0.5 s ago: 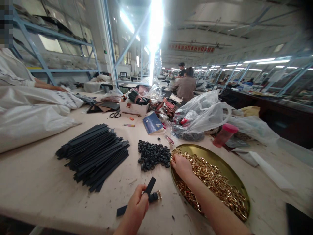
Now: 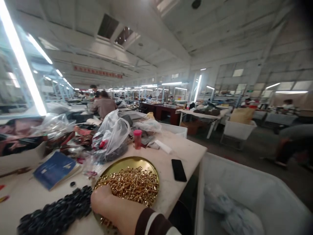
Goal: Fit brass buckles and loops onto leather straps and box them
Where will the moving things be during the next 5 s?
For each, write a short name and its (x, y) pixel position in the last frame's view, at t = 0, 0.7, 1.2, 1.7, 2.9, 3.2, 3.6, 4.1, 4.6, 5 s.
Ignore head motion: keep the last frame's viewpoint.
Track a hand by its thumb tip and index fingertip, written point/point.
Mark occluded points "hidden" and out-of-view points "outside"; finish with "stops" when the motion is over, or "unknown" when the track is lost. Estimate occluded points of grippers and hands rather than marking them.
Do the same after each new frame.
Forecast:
right hand: (95, 207)/(94, 203) outside outside outside outside outside outside outside (87, 221)/(88, 223) (91, 213)/(93, 215)

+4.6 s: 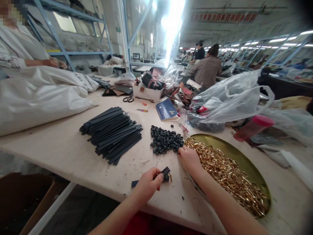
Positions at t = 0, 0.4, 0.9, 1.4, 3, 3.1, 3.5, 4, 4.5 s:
black leather strap: (162, 174) (169, 183) (169, 178) (168, 197) (168, 221) (163, 216) (137, 173) (148, 194) (148, 194)
small black leather loop: hidden hidden (170, 164) (170, 177) (170, 205) (167, 202) hidden hidden hidden
black leather strap: hidden hidden hidden hidden hidden hidden hidden (155, 164) (151, 201)
left hand: (163, 174)/(163, 179) (164, 174)/(163, 179) (164, 170)/(163, 175) (164, 185)/(167, 181) (170, 212)/(169, 207) (168, 207)/(166, 210) (136, 151)/(135, 151) (144, 164)/(146, 162) (157, 170)/(154, 158)
right hand: (180, 153)/(180, 154) (186, 152)/(185, 153) (172, 162)/(170, 165) (170, 178)/(168, 176) unknown

